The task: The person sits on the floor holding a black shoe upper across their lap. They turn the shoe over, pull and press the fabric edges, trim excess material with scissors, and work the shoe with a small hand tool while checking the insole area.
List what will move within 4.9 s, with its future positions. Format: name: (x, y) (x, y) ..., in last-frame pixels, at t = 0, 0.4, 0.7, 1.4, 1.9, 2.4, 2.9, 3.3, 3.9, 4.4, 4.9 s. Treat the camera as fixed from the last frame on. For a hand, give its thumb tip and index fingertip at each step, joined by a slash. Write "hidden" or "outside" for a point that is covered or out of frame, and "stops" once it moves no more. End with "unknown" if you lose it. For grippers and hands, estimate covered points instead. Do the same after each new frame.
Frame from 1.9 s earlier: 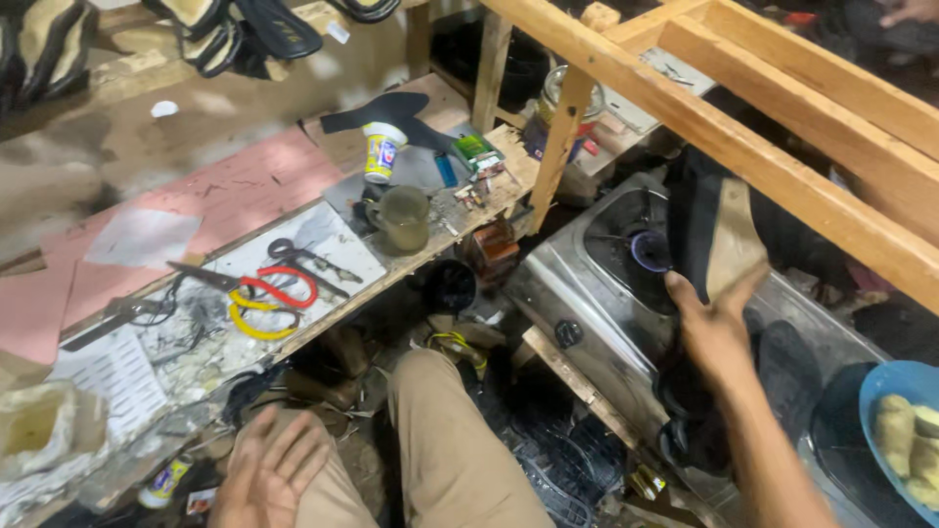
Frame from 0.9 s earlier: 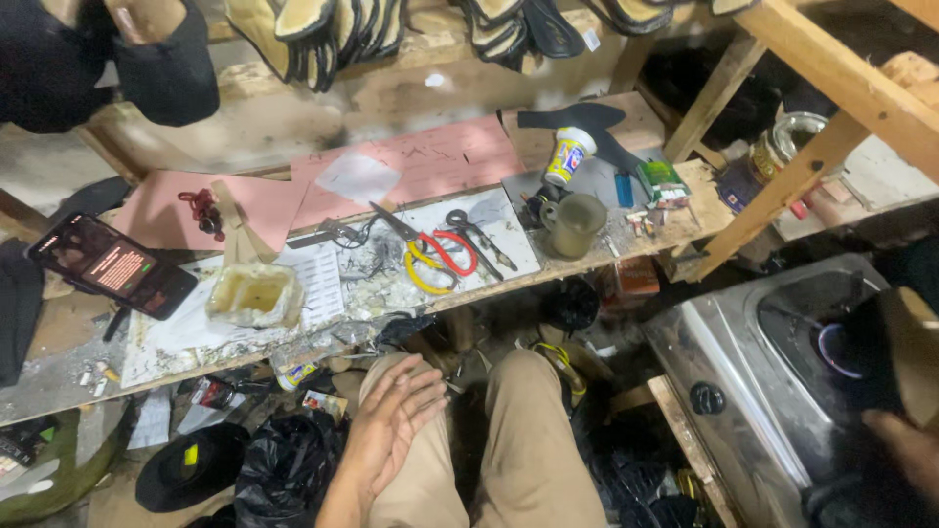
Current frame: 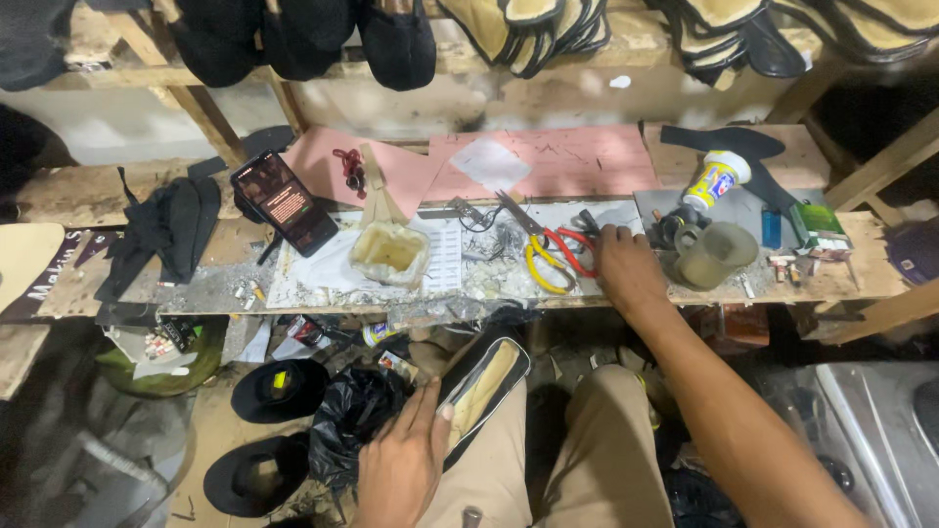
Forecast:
black shoe on a wooden last: (477, 396) (482, 388) (500, 374) (480, 386) (466, 412) (476, 398) (487, 406) (457, 408) (511, 375) (504, 379) (492, 390)
dark metal lasting pincers: (590, 229) (593, 304) (510, 396) (499, 397) (501, 412) (476, 434) (493, 431) (504, 470) (535, 441) (537, 422) (520, 419)
left hand: (447, 413)/(434, 377) (475, 412)/(448, 369) (481, 408)/(470, 366) (466, 384)/(450, 348) (465, 391)/(459, 356) (453, 407)/(449, 376) (468, 433)/(457, 371) (507, 349)/(477, 294) (506, 356)/(479, 312) (494, 370)/(468, 328) (460, 417)/(423, 380)
right hand: (582, 232)/(601, 219) (572, 317)/(578, 308) (544, 421)/(540, 411) (515, 413)/(519, 407) (506, 429)/(516, 421) (504, 478)/(505, 445) (506, 449)/(509, 437) (498, 489)/(504, 481) (528, 421)/(533, 447) (522, 421)/(523, 439) (521, 435)/(523, 410)

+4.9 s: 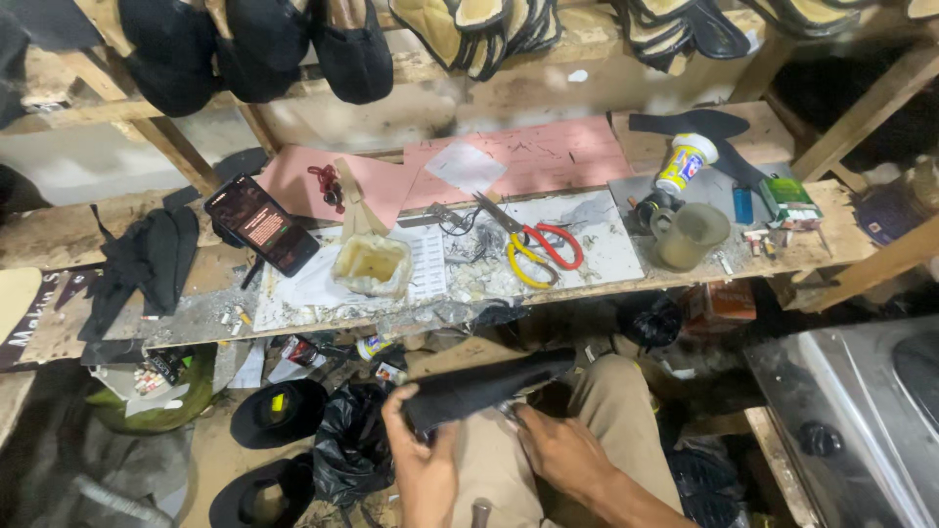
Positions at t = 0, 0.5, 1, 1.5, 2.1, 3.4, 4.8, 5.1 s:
black shoe on a wooden last: (484, 390) (485, 418) (492, 410) (497, 404) (520, 390) (487, 394) (480, 395) (490, 400)
dark metal lasting pincers: (516, 417) (510, 446) (588, 248) (496, 378) (538, 416) (571, 337) (589, 233) (589, 233)
left hand: (455, 420)/(415, 387) (448, 425)/(445, 385) (440, 453)/(449, 397) (483, 409)/(466, 390) (488, 431)/(494, 392) (480, 399)/(465, 347) (440, 379)/(466, 366) (444, 370)/(485, 359)
right hand: (518, 432)/(517, 407) (521, 464)/(520, 450) (590, 272)/(599, 246) (517, 383)/(503, 363) (551, 438)/(544, 417) (574, 360)/(573, 345) (492, 484)/(521, 400) (501, 493)/(528, 399)

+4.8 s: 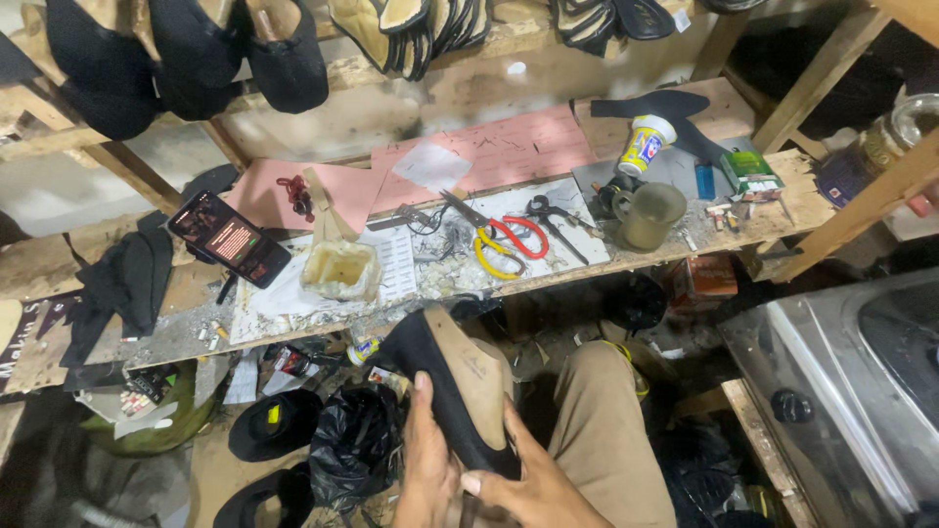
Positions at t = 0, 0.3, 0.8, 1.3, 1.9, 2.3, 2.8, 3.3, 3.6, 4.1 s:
black shoe on a wooden last: (459, 390) (469, 394) (492, 384) (836, 408) outside outside (555, 412) (541, 414) (543, 420) (535, 418)
left hand: (419, 378)/(446, 363) (420, 368)/(463, 354) (444, 358)/(499, 347) (508, 374)/(522, 360) (520, 380)/(534, 368) (529, 391)/(532, 368) (527, 424)/(510, 350) (513, 425)/(491, 366) (511, 417)/(483, 365) (513, 433)/(488, 370)
right hand: (472, 476)/(500, 392) (484, 485)/(507, 390) (525, 473)/(543, 394) (904, 446)/(803, 405) outside outside (585, 426)/(587, 390) (507, 431)/(510, 360) (507, 435)/(507, 385) (506, 438)/(511, 373)

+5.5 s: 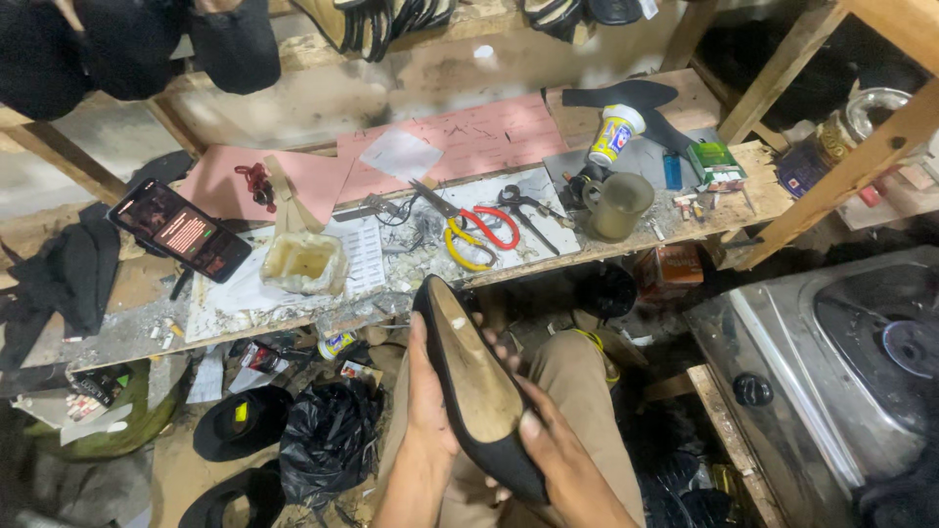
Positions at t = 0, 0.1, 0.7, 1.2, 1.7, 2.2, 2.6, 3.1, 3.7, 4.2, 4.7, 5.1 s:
black shoe on a wooden last: (477, 389) (475, 382) (492, 407) (504, 417) (508, 422) (513, 397) (504, 364) (503, 373) (462, 377) (529, 446) (497, 401) (467, 403)
left hand: (411, 317)/(479, 320) (399, 320)/(472, 319) (440, 382)/(526, 398) (448, 376)/(519, 383) (444, 381)/(533, 384) (467, 373)/(541, 368) (458, 366)/(523, 339) (472, 363)/(508, 333) (388, 379)/(465, 317) (472, 453)/(515, 396) (525, 425)/(474, 340) (476, 416)/(437, 351)
right hand: (524, 419)/(509, 387) (520, 438)/(516, 385) (566, 355)/(545, 362) (563, 385)/(540, 360) (589, 393)/(569, 353) (575, 381)/(573, 326) (567, 408)/(560, 377) (546, 417)/(546, 385) (581, 415)/(521, 417) (563, 335)/(557, 341) (532, 397)/(526, 380) (488, 432)/(494, 408)

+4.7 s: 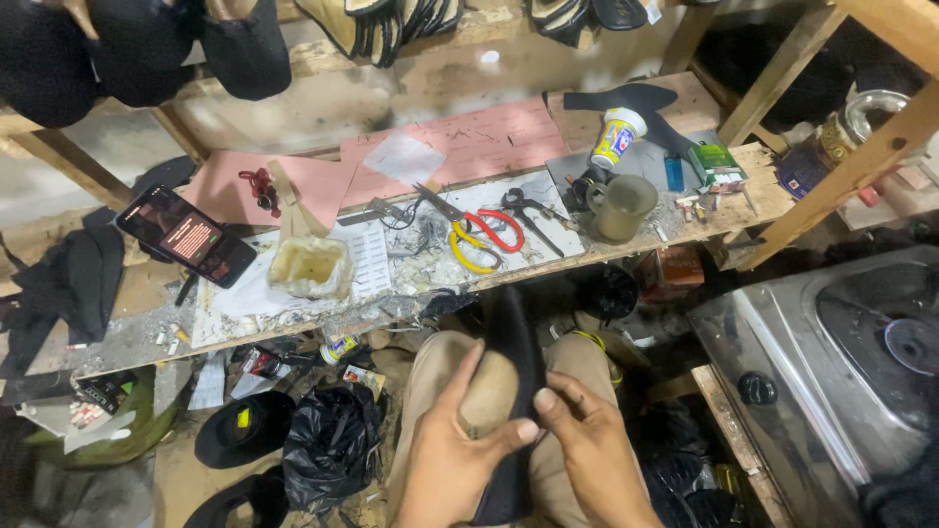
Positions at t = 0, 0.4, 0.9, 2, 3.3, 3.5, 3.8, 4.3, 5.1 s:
black shoe on a wooden last: (503, 403) (473, 405) (476, 413) (494, 422) (493, 423) (499, 426) (534, 450) (532, 460) outside
left hand: (533, 427)/(480, 343) (483, 418)/(443, 354) (487, 434)/(452, 367) (484, 443)/(474, 378) (474, 430)/(472, 373) (483, 421)/(482, 367) (450, 370)/(513, 360) (466, 330)/(497, 364) (430, 365)/(449, 364)
right hand: (538, 399)/(532, 381) (495, 434)/(500, 410) (496, 427)/(494, 411) (515, 427)/(513, 426) (483, 390)/(481, 357) (503, 380)/(502, 337) (588, 363)/(567, 354) (631, 468)/(564, 469) outside

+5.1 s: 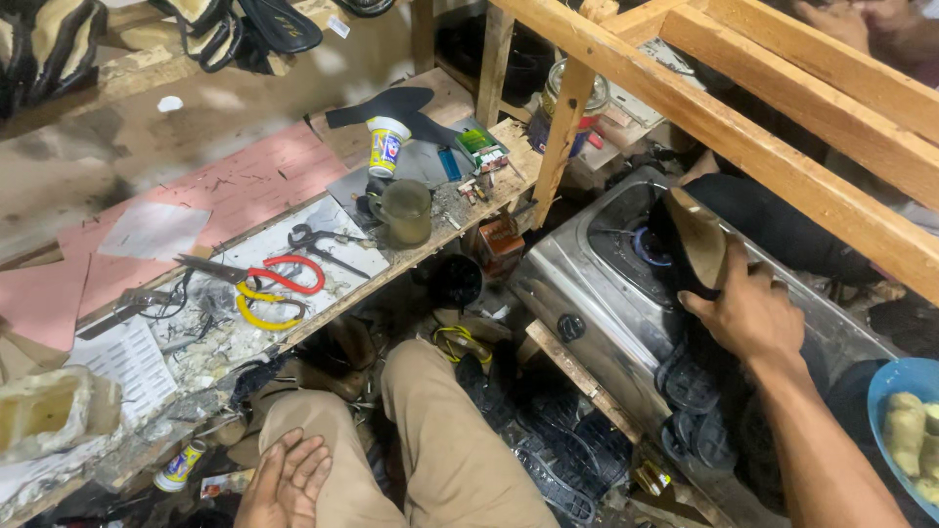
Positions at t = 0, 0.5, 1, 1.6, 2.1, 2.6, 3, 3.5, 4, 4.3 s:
black shoe on a wooden last: (693, 246) (653, 258) (331, 482) outside outside outside outside (278, 509) (278, 503) (267, 507)
left hand: (273, 441)/(298, 428) (301, 433)/(313, 416) (315, 437)/(259, 391) (358, 510)/(310, 463) (334, 526)/(294, 481) (323, 524)/(286, 477) (275, 505)/(233, 473) outside/(200, 496) (203, 526)/(199, 482) (213, 504)/(196, 480)
right hand: (680, 299)/(738, 229) (655, 323)/(699, 259) (408, 435)/(375, 415) (333, 498)/(326, 483) (326, 503)/(304, 498) (336, 500)/(301, 485) outside/(297, 458) outside/(221, 481) outside/(226, 471) outside/(230, 460)

